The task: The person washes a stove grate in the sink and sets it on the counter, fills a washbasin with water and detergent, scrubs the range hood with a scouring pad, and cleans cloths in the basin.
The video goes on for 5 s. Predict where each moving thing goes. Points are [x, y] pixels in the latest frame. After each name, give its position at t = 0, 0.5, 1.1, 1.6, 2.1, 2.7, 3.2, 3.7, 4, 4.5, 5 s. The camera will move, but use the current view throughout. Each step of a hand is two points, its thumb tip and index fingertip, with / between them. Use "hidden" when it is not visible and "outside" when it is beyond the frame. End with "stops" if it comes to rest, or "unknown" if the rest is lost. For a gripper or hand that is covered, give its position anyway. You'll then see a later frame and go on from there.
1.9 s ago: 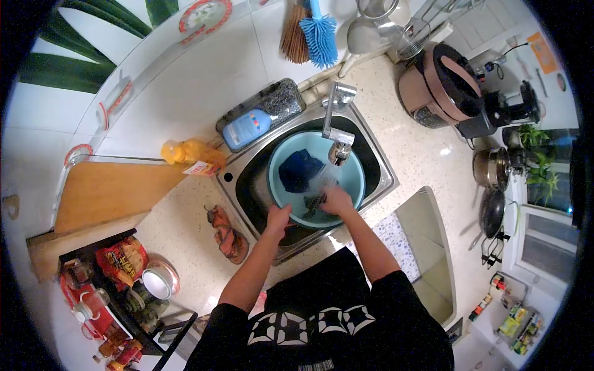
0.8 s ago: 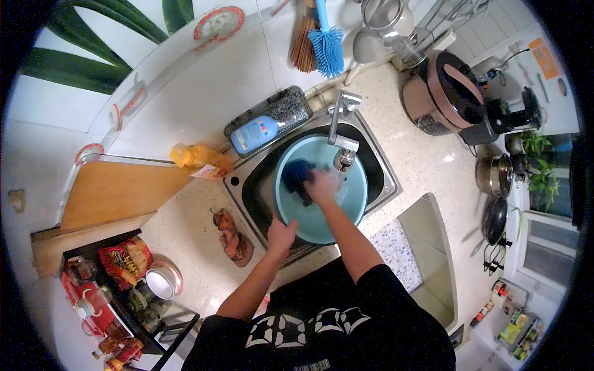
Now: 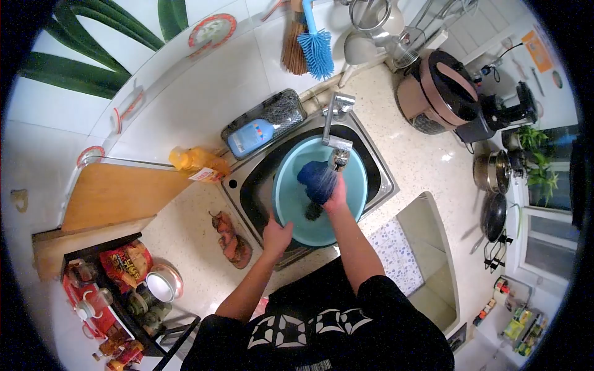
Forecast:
light blue plastic basin: [320, 191] [316, 192] [314, 192] [313, 193] [313, 192] [309, 193] [302, 196] [290, 202] [290, 203] [292, 197] [298, 190]
dark blue cloth: [316, 181] [330, 187] [337, 191] [324, 180] [318, 183] [320, 194] [314, 210] [308, 213] [310, 213] [314, 209] [317, 205]
left hand: [290, 222]/[274, 206] [287, 221]/[274, 207] [287, 220]/[271, 207] [285, 221]/[274, 208] [285, 221]/[272, 207] [285, 221]/[272, 207] [283, 218]/[269, 207] [287, 211]/[259, 194] [294, 207]/[261, 192] [311, 200]/[275, 185] [300, 201]/[274, 183]
right hand: [337, 168]/[320, 166] [347, 161]/[337, 163] [347, 176]/[337, 173] [344, 169]/[326, 164] [319, 169]/[318, 170] [317, 205]/[323, 186] [318, 222]/[317, 199] [311, 225]/[309, 208] [310, 225]/[306, 212] [315, 221]/[310, 213] [319, 214]/[319, 202]

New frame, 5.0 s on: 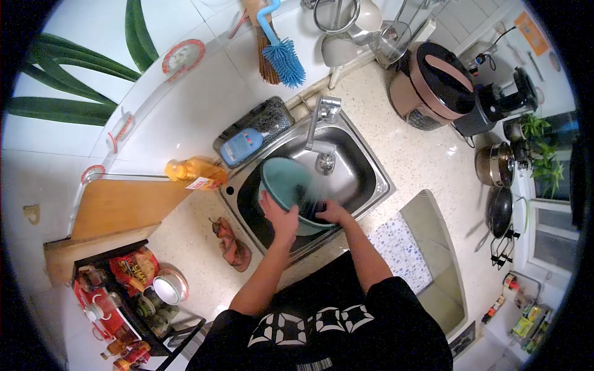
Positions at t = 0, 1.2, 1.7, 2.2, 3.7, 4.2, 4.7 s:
light blue plastic basin: [294, 194] [313, 185] stops
dark blue cloth: [313, 208] [306, 198] [301, 187] [296, 187] stops
orange detergent pump bottle: [197, 173] [197, 173] [197, 173] [197, 173] [198, 173] [201, 169] [208, 164]
left hand: [292, 206]/[266, 189] [302, 187]/[300, 188] [303, 196]/[296, 188] [298, 230]/[296, 225] [203, 182]/[178, 178] [213, 179]/[185, 172] [214, 174]/[191, 163]
right hand: [315, 217]/[315, 205] [315, 212]/[312, 198] [319, 231]/[320, 227] [305, 237]/[302, 230] [326, 252]/[324, 248] [317, 254]/[316, 249] [311, 252]/[311, 247]

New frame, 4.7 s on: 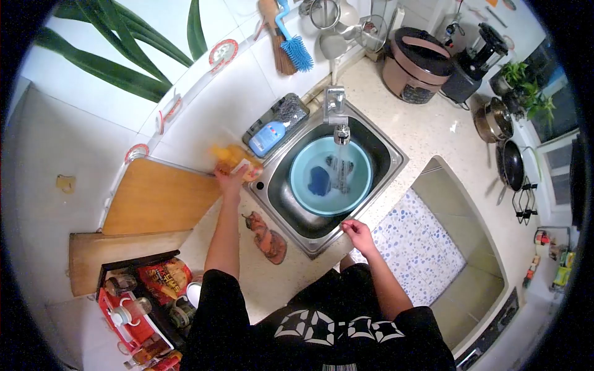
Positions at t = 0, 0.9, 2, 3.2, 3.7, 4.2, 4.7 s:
orange detergent pump bottle: [237, 161] [317, 181] [319, 205] [317, 208] [291, 203] [236, 171] [235, 168]
left hand: [245, 166]/[222, 161] [323, 179]/[298, 174] [328, 165]/[326, 150] [325, 165]/[327, 156] [283, 177]/[285, 170] [223, 156]/[222, 157] [260, 189]/[249, 179]
right hand: [343, 227]/[343, 223] [326, 205]/[344, 179] [332, 215]/[320, 212] [329, 218]/[314, 216] [310, 223]/[324, 201] [333, 216]/[337, 201] [344, 204]/[347, 192]

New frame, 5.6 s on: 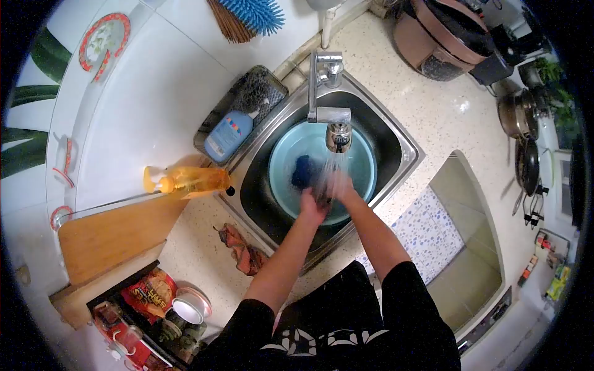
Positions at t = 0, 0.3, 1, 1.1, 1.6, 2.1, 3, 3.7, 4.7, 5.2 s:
light blue plastic basin: [322, 172] [322, 172] [322, 172] [322, 172] [322, 172] [322, 172] [322, 172] [322, 172] [320, 175] [314, 187]
steel wool scourer: [323, 196] [316, 201] [334, 185] [335, 185] [334, 192] [327, 203] [323, 201] [284, 207] [274, 208] [259, 235]
steel wool scourer: hidden hidden hidden hidden hidden hidden [343, 181] [349, 163] [329, 182] [329, 182]
left hand: [311, 185]/[323, 183] [304, 184]/[319, 185] [324, 172]/[327, 166] [331, 169]/[330, 158] [327, 178]/[323, 160] [321, 190]/[320, 168] [331, 215]/[318, 202] [293, 214]/[286, 208] [270, 196]/[275, 192] [254, 226]/[261, 218]
right hand: [325, 186]/[327, 180] [319, 205]/[314, 192] [347, 176]/[343, 167] [343, 175]/[341, 166] [341, 114]/[329, 94] [324, 95]/[316, 86] [334, 181]/[340, 174] [338, 170]/[358, 152] [368, 170]/[378, 166] [370, 193]/[379, 186]

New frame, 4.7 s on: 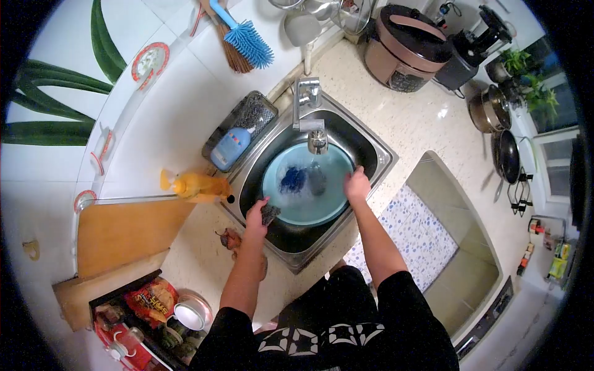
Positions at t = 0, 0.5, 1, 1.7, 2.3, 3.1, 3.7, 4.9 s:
light blue plastic basin: [308, 184] [303, 193] [318, 223] [428, 254] [503, 276] [522, 262] [524, 251] [523, 245]
steel wool scourer: [269, 214] [257, 237] [259, 269] [371, 278] [500, 266] [528, 241] [528, 232] [530, 246]
left hand: [265, 202]/[270, 198] [252, 225]/[259, 219] [254, 256]/[259, 246] [378, 268]/[382, 258] [505, 261]/[504, 260] [531, 239]/[529, 240] [531, 230]/[529, 231] [531, 242]/[530, 241]
right hand: [348, 174]/[358, 171] [350, 191]/[358, 185] [371, 232]/[379, 226] [450, 277]/[455, 275] [497, 303]/[497, 303] [512, 287]/[510, 290] [517, 274]/[516, 277] [531, 250]/[530, 248]

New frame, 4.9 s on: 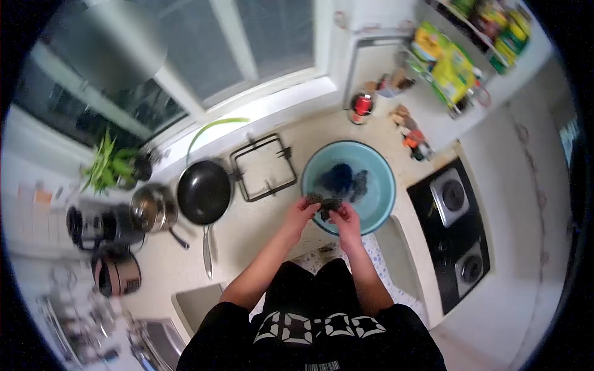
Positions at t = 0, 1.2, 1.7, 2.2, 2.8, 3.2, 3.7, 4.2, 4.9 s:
steel wool scourer: [325, 206] outside outside outside outside [157, 363] [137, 327] [134, 314] [133, 318]
orange detergent pump bottle: outside outside outside outside outside [157, 342] [151, 305] stops
left hand: [317, 205]/[318, 201] outside outside outside outside [159, 369]/[158, 363] [138, 333]/[138, 328] [135, 320]/[135, 314] [134, 324]/[133, 318]
right hand: [330, 212]/[334, 203] outside outside outside outside [146, 357]/[147, 354] [128, 311]/[135, 311] [131, 309]/[133, 306] [129, 307]/[134, 306]

